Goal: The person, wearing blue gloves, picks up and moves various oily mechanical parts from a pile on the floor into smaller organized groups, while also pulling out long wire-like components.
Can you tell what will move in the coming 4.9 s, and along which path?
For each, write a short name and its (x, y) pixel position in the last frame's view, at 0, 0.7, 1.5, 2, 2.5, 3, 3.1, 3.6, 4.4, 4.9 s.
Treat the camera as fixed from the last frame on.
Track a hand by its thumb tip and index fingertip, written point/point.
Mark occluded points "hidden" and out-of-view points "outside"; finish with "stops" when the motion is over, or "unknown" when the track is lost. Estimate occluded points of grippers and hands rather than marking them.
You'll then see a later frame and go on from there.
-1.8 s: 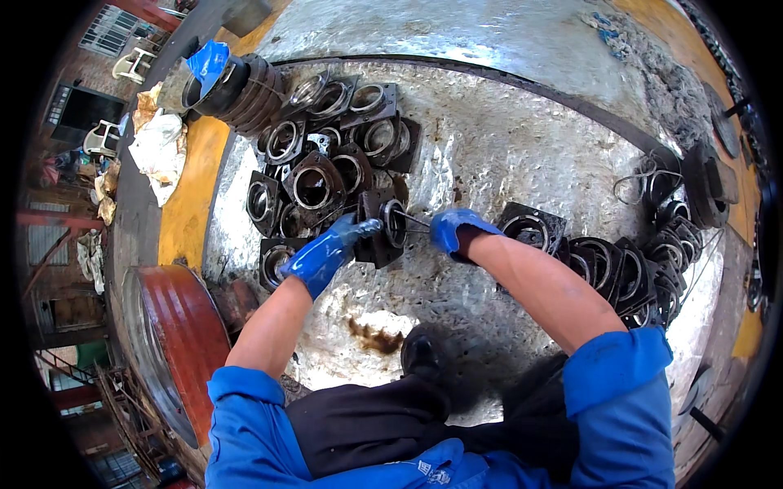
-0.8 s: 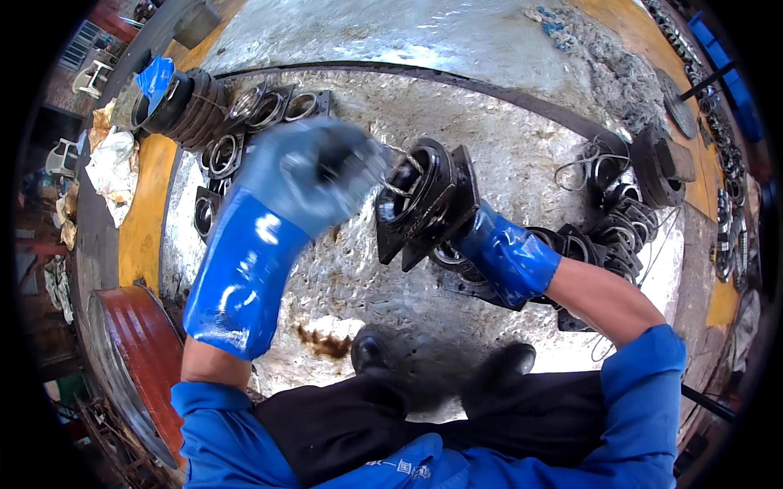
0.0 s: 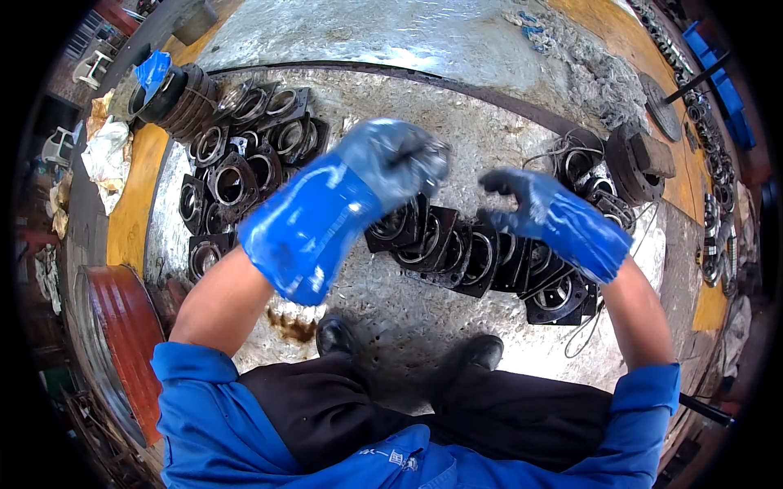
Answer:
steel wire rope sling: (431, 165) (436, 109) (424, 133) (393, 142) (383, 143) (310, 175) (317, 182) (332, 200) (310, 194) (353, 156)
pair of oily square metal flanges: (231, 185) (231, 185) (231, 166) (267, 172) (267, 176) (297, 200) (286, 202) (304, 203) (332, 207) (378, 203)
left hand: (433, 142)/(432, 150) (233, 150)/(213, 137) (258, 185)/(239, 175) (272, 197)/(266, 169) (284, 209)/(268, 171) (281, 186)/(294, 180) (278, 187)/(293, 181) (289, 194)/(298, 188) (303, 176)/(306, 183) (326, 126)/(329, 122)
right hand: (487, 214)/(488, 178) (394, 160)/(397, 178) (388, 176)/(390, 191) (371, 183)/(371, 196) (365, 177)/(373, 193) (336, 203)/(351, 203) (353, 206)/(360, 203) (349, 213)/(353, 210) (373, 205)/(372, 187) (353, 190)/(355, 187)

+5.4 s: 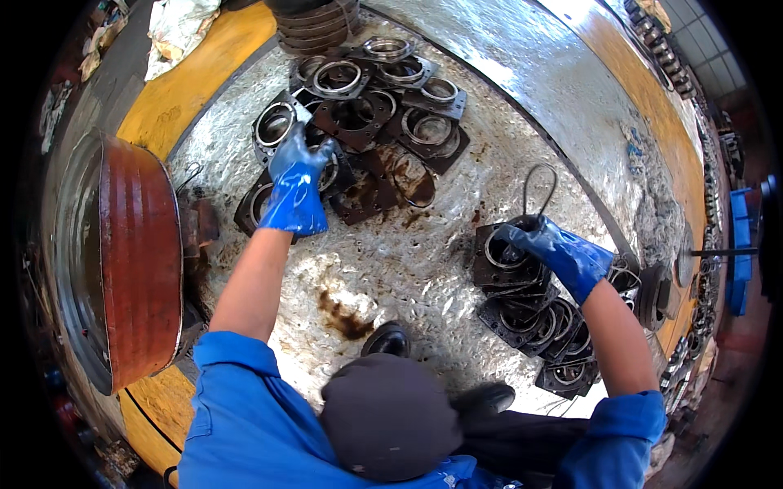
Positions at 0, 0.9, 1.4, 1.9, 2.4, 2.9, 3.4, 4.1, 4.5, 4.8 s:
steel wire rope sling: (538, 192) (470, 203) (487, 198) (474, 200) (443, 204) (446, 205) (434, 181) (431, 179) (491, 184) (467, 171)
pair of dark square metal flanges: (259, 205) (273, 201) (260, 202) (262, 204) (336, 219) (438, 195) (453, 204) (454, 196) (493, 225) (478, 247)
left hand: (331, 143)/(299, 122) (286, 228)/(277, 201) (287, 229)/(267, 196) (283, 233)/(266, 198) (333, 227)/(333, 215) (446, 211)/(445, 191) (430, 177)/(430, 189) (429, 166)/(434, 174) (495, 165)/(489, 167) (439, 135)/(434, 138)
right hand: (501, 234)/(500, 238) (477, 253)/(485, 250) (491, 246)/(493, 242) (482, 250)/(491, 253) (473, 247)/(477, 242) (455, 227)/(457, 228) (465, 226)/(466, 223) (495, 209)/(496, 190) (490, 217)/(476, 200) (474, 206)/(471, 206)

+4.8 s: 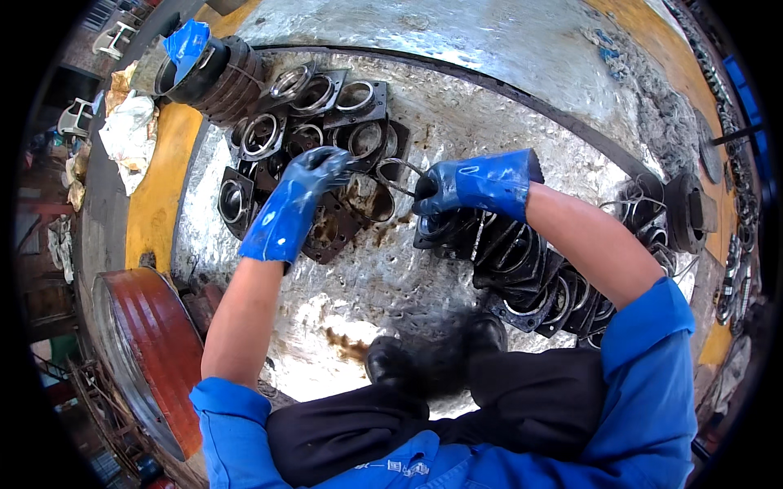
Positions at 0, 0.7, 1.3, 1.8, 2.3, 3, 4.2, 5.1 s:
steel wire rope sling: (399, 176) (386, 215) (388, 244) (404, 238) (385, 246) (414, 252) (306, 251) hidden
second steel wire rope sling: (633, 205) (633, 205) (633, 205) (635, 201) (634, 171) (649, 157) hidden (243, 160)
left hand: (350, 157)/(353, 158) (346, 207)/(352, 200) (335, 232)/(339, 226) (329, 225)/(333, 230) (329, 253)/(329, 249) (356, 236)/(366, 239) (219, 206)/(234, 211) (264, 205)/(268, 193)
right hand: (417, 211)/(422, 207) (410, 242)/(423, 237) (413, 246)/(397, 240) (643, 222)/(640, 233) (645, 172)/(650, 166) (652, 139)/(646, 144) (381, 293)/(360, 263) (333, 282)/(343, 246)

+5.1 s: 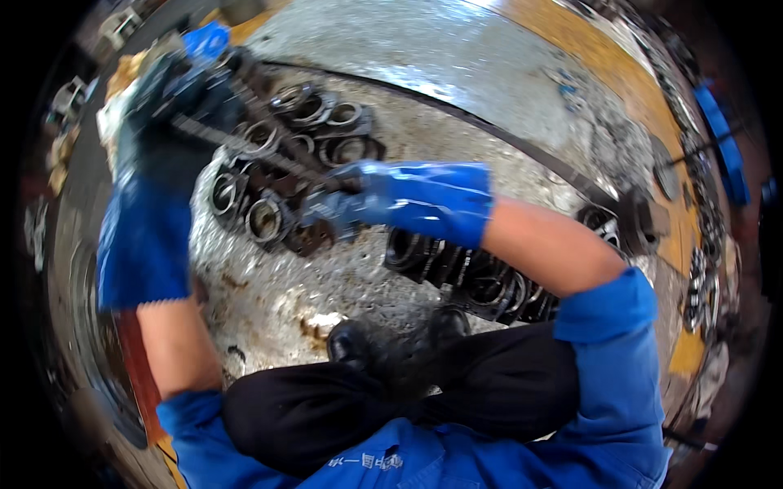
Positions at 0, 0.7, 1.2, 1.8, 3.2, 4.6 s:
second steel wire rope sling: (251, 144) (314, 143) (347, 118) (363, 84) (299, 119) (304, 202)
pair of square flanges with shiny rings: (267, 220) (255, 220) (259, 219) (301, 226) (280, 210) (282, 219)
left hand: (260, 187)/(262, 181) (292, 237)/(279, 225) (297, 223)/(280, 208) (336, 249)/(322, 212) (270, 205)/(251, 191) (286, 231)/(280, 220)
right hand: (323, 224)/(329, 208) (362, 148)/(377, 158) (386, 145)/(400, 161) (393, 127)/(395, 153) (357, 119)/(361, 114) (351, 188)/(352, 176)

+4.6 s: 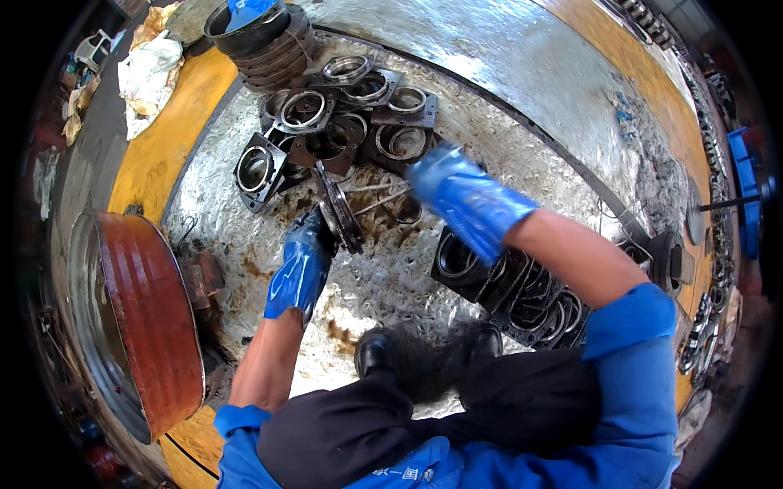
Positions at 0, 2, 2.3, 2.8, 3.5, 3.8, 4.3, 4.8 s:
second steel wire rope sling: (373, 196) (606, 136) (617, 149) (616, 150) (614, 155) (604, 146) (598, 148) (579, 163)
pair of square flanges with shiny rings: (339, 208) (447, 214) stops
gray square flange with ring: (409, 103) (409, 103) (409, 103) (409, 103) (414, 121) (401, 146) (397, 159) (394, 153)
dark square flange with ring: (401, 141) (415, 151) (401, 159) (413, 162) (413, 162) (413, 162) (410, 164) (406, 160)
left hand: (339, 220)/(334, 206) (407, 180)/(424, 146) (410, 190)/(416, 148) (407, 176)/(409, 132) (406, 153)/(409, 127) (397, 197)/(405, 149) (399, 194)/(411, 165) (401, 191)/(401, 153)
right hand: (423, 188)/(425, 174) (568, 124)/(546, 137) (571, 129)/(547, 146) (572, 132)/(547, 147) (569, 132)/(539, 148) (561, 128)/(534, 142) (553, 129)/(527, 145) (537, 150)/(518, 158)

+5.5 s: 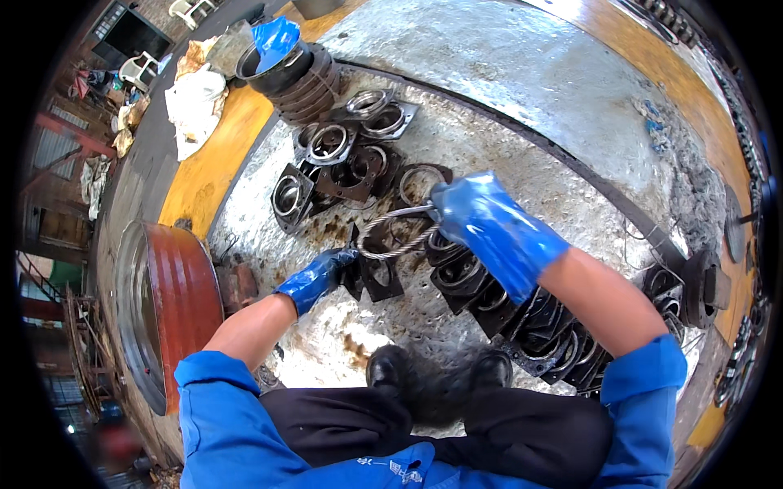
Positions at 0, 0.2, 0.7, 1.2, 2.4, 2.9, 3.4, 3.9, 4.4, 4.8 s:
second steel wire rope sling: (401, 231) (382, 232) (379, 248) (358, 265) (454, 226) (558, 180) (558, 190) (560, 209) (554, 222) (556, 222)
gray square flange with ring: (355, 263) (354, 261) (353, 264) (344, 260) hidden (429, 207) stops
dark square flange with ring: (380, 271) (380, 268) (379, 274) (375, 263) hidden (417, 229) stops
left hand: (358, 253)/(365, 248) (353, 253)/(362, 250) (354, 258)/(358, 262) (337, 254)/(338, 256) (485, 181)/(457, 219) (422, 174)/(408, 155) (424, 164)/(428, 161) (421, 163)/(422, 163) (425, 165)/(425, 162) (428, 162)/(428, 161)
right hand: (454, 221)/(454, 214) (422, 225)/(426, 218) (386, 262)/(390, 254) (387, 263)/(387, 254) (456, 179)/(423, 184) (508, 167)/(488, 173) (505, 177)/(487, 184) (510, 196)/(495, 198) (505, 204)/(489, 204) (503, 206)/(488, 206)

